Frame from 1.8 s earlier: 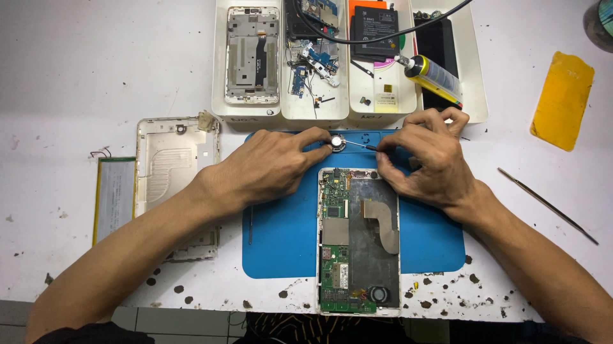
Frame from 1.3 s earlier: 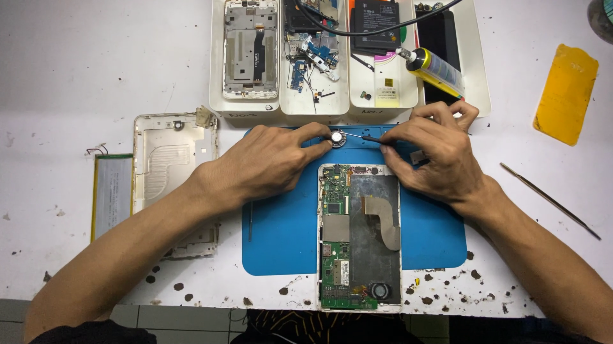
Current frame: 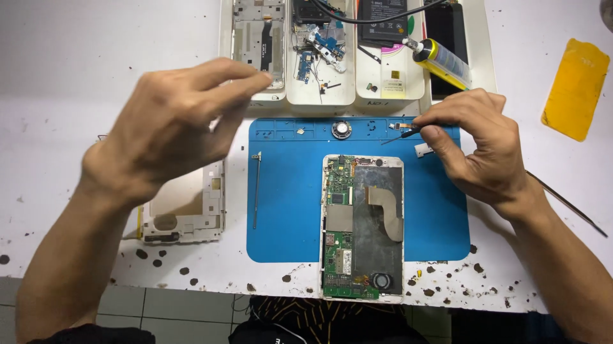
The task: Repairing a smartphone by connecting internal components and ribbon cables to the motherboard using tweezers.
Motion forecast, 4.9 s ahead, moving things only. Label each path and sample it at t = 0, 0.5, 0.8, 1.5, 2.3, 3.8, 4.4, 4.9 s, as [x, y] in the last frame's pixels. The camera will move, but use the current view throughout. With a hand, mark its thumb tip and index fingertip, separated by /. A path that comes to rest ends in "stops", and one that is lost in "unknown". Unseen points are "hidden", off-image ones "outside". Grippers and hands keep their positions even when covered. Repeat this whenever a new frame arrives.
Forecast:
small black-handled precision screwdriver: [406, 135] [390, 143] [360, 129] [290, 117] [385, 155] [379, 154] stops
left hand: [250, 97]/[271, 81] [196, 102]/[208, 87] [190, 102]/[208, 91] [179, 101]/[198, 93] [322, 209]/[329, 173] [332, 204]/[335, 172] stops
right hand: [423, 129]/[419, 124] [394, 146]/[391, 140] [366, 133]/[365, 124] [292, 115]/[292, 103] [401, 157]/[403, 144] [393, 151]/[396, 142] stops

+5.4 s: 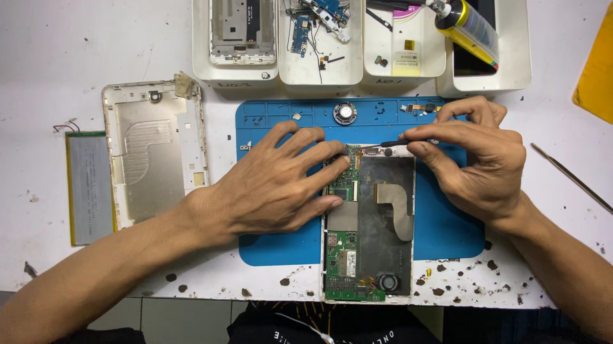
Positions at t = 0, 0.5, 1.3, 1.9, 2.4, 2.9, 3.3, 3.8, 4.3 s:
small black-handled precision screwdriver: [389, 143] [389, 144] [388, 142] [381, 131] [379, 131] [380, 129] [381, 130] [378, 136] [366, 148]
right hand: [407, 143]/[410, 132] [405, 143]/[410, 132] [400, 147]/[391, 133] [389, 128]/[384, 120] [389, 123]/[382, 118] [389, 122]/[383, 117] [388, 122]/[383, 118] [382, 136]/[376, 130] [374, 150]/[366, 144]

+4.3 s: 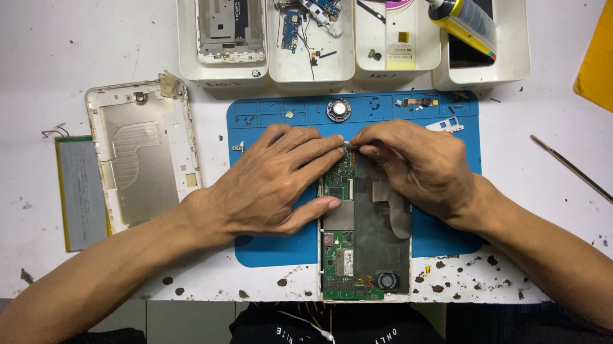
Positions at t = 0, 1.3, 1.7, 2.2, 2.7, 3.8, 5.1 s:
small black-handled precision screwdriver: [360, 145] [369, 126] [373, 130] [370, 129] [369, 130] [357, 137] [365, 139]
left hand: [339, 202]/[340, 151] outside [325, 203]/[322, 173] [330, 211]/[335, 171] [331, 211]/[336, 171] [328, 216]/[335, 171] [331, 243]/[337, 171]
right hand: [368, 148]/[360, 142] [373, 128]/[368, 111] [375, 130]/[374, 116] [374, 127]/[371, 116] [369, 130]/[370, 118] [365, 142]/[359, 125] [370, 142]/[366, 123]

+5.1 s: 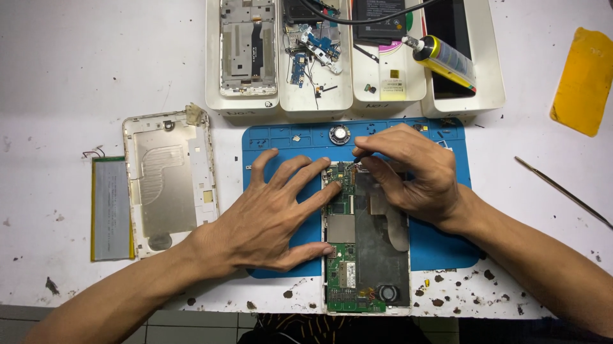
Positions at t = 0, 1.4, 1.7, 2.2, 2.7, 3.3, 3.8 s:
left hand: [333, 252]/[337, 186] [337, 246]/[347, 190] stops

